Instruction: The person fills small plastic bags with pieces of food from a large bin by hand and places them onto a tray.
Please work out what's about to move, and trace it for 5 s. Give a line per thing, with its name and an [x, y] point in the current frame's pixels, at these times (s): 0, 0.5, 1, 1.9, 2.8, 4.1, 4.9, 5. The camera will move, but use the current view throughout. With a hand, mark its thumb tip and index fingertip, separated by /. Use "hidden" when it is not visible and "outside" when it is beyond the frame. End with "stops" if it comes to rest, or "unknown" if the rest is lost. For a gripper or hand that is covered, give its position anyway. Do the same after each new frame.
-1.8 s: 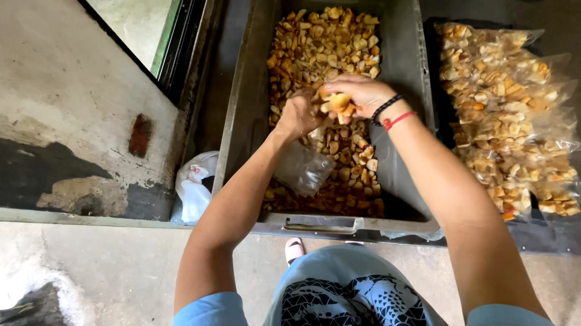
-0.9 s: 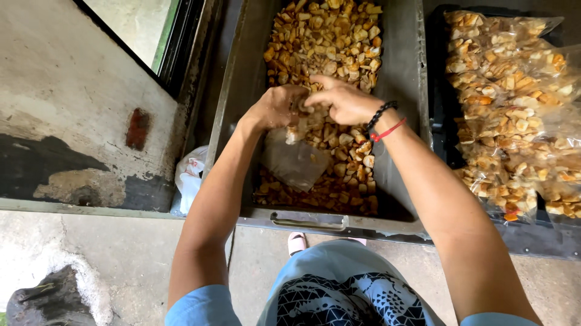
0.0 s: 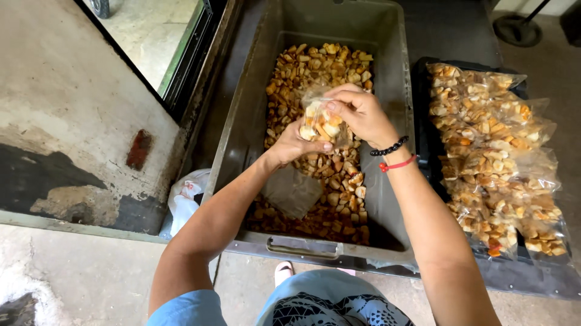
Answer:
small clear plastic bag: [322, 120] [319, 111] [307, 95] [307, 89] [318, 106] [537, 86] [494, 79] hidden
left hand: [327, 145]/[326, 125] [325, 139]/[318, 110] [320, 125]/[310, 99] [312, 120]/[290, 88] [321, 134]/[318, 102] [274, 132]/[278, 113] [279, 103]/[278, 79] [284, 88]/[284, 61]
right hand: [328, 106]/[323, 102] [325, 113]/[327, 107] [367, 79]/[360, 73] [336, 157]/[331, 152] [318, 72]/[311, 64] [563, 54]/[563, 60] [484, 69]/[491, 55] [450, 55]/[454, 41]

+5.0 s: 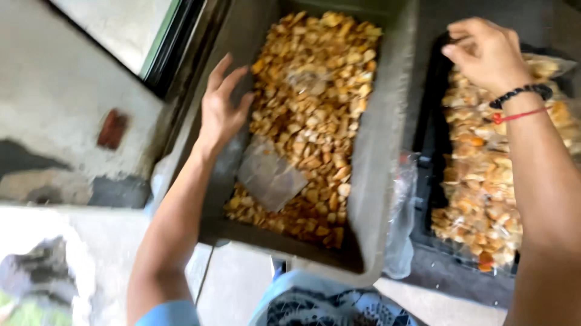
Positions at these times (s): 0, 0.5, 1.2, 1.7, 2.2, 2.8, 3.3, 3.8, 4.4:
small clear plastic bag: [307, 80] [287, 86] [231, 114] [207, 116] [175, 113] [212, 109] [241, 137] [253, 149] [256, 137]
handful of golden food pieces: hidden hidden hidden hidden hidden [337, 87] [277, 119] [285, 138] [278, 122]
left hand: [248, 94]/[244, 66] [226, 101]/[219, 76] [242, 100]/[236, 77] [257, 107]/[262, 110] [222, 99]/[212, 86] [239, 110]/[233, 87] [258, 133]/[256, 105] [278, 143]/[271, 120] [273, 135]/[270, 105]
right hand: [452, 48]/[458, 29] [315, 74]/[323, 67] [287, 92]/[279, 92] [263, 122]/[264, 111] [312, 95]/[331, 45] [328, 107]/[332, 92] [267, 121]/[265, 113] [268, 126]/[268, 117] [281, 129]/[271, 108]

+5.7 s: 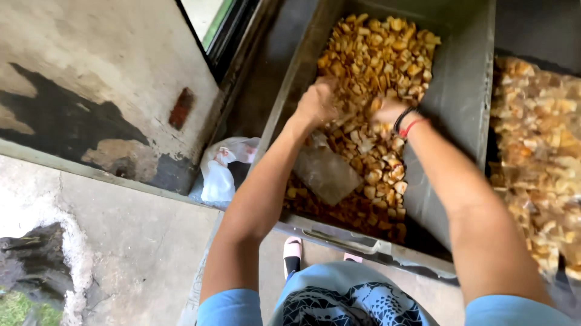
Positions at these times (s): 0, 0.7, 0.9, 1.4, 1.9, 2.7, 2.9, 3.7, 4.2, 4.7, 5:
small clear plastic bag: [343, 109] [351, 127] [348, 131] [339, 116] [373, 101] [384, 109] [376, 95] [388, 91] [350, 62] [351, 55] [361, 50]
handful of golden food pieces: [377, 107] [372, 119] [363, 107] hidden hidden hidden hidden hidden hidden hidden hidden
left hand: [336, 113]/[332, 88] [356, 120]/[350, 102] [359, 124]/[354, 103] [340, 102]/[353, 82] [357, 97]/[343, 51] [382, 131]/[386, 109] [376, 125]/[378, 94] [381, 126]/[376, 92] [360, 84]/[343, 56] [361, 83]/[329, 41] [363, 91]/[335, 45]
right hand: [369, 120]/[365, 111] [358, 100]/[355, 94] [359, 78]/[357, 82] [370, 109]/[361, 105] [374, 82]/[382, 84] [376, 97]/[384, 83] [388, 83]/[388, 78] [407, 67]/[401, 71] [367, 158]/[369, 146] [374, 139]/[366, 125] [386, 109]/[385, 99]

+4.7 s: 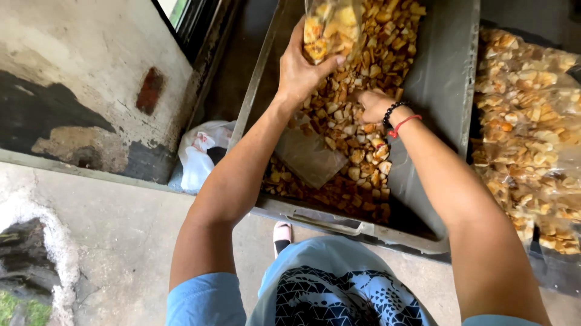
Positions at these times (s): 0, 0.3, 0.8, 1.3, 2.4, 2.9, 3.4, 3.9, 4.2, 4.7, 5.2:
small clear plastic bag: [332, 27] [342, 21] [351, 41] [331, 35] [353, 38] [439, 52] outside [572, 85] [551, 88] hidden hidden
left hand: [343, 57]/[308, 13] [345, 66]/[315, 16] [348, 83]/[325, 33] [340, 60]/[306, 18] [353, 77]/[343, 40] [358, 91]/[361, 69] [324, 94]/[331, 69] [285, 87]/[284, 66] [289, 83]/[291, 59] [307, 39]/[311, 6] [311, 50]/[322, 21]
right hand: [362, 119]/[354, 104] [373, 86]/[372, 76] [389, 12]/outside [343, 127]/[333, 118] [369, 27]/outside [463, 27]/[466, 28] outside outside outside [409, 35]/[411, 26] [316, 150]/[311, 141]

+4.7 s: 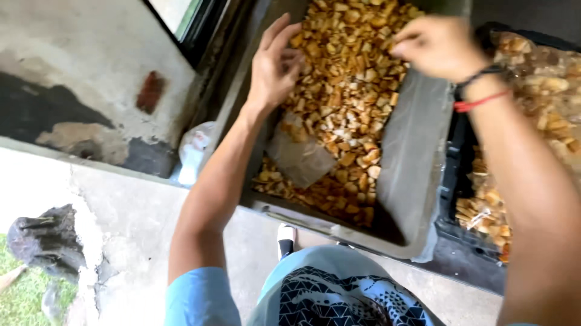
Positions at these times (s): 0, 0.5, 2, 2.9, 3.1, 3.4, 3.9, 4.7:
small clear plastic bag: hidden [306, 162] [324, 79] [277, 45] [296, 58] [291, 46] [305, 54] [309, 81]
handful of golden food pieces: hidden hidden hidden hidden hidden hidden [323, 100] [355, 62]
left hand: [296, 57]/[297, 26] [297, 69]/[305, 42] [297, 60]/[301, 61] [287, 41]/[288, 38] [285, 48]/[281, 33] [279, 56]/[289, 44] [292, 65]/[300, 52] [317, 94]/[309, 83]
right hand: [401, 51]/[404, 42] [316, 159]/[312, 149] [347, 51]/[344, 58] [325, 44]/[327, 36] [313, 78]/[320, 53] [306, 106]/[310, 89] [324, 108]/[328, 103] [348, 59]/[344, 46]

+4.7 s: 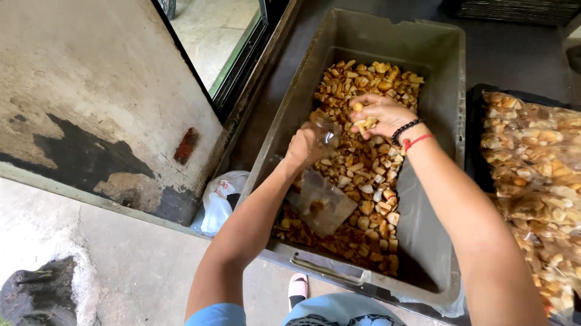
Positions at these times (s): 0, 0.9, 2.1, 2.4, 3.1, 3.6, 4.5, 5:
small clear plastic bag: [325, 134] [331, 151] [327, 130] [325, 137] [326, 155] [326, 152] [332, 128] [346, 124]
handful of golden food pieces: [365, 119] [336, 144] hidden hidden hidden hidden hidden hidden
handful of golden food pieces: hidden hidden [350, 157] [347, 130] [342, 147] [334, 137] hidden hidden
left hand: [333, 145]/[324, 136] [336, 158]/[332, 141] [322, 135]/[318, 111] [323, 144]/[319, 117] [335, 159]/[329, 129] [334, 154]/[328, 132] [312, 116]/[305, 89] [348, 149]/[345, 119]
right hand: [360, 116]/[355, 106] [340, 155]/[333, 136] [346, 166]/[345, 152] [343, 136]/[334, 122] [335, 144]/[331, 135] [337, 144]/[333, 129] [345, 119]/[340, 124] [362, 105]/[356, 104]

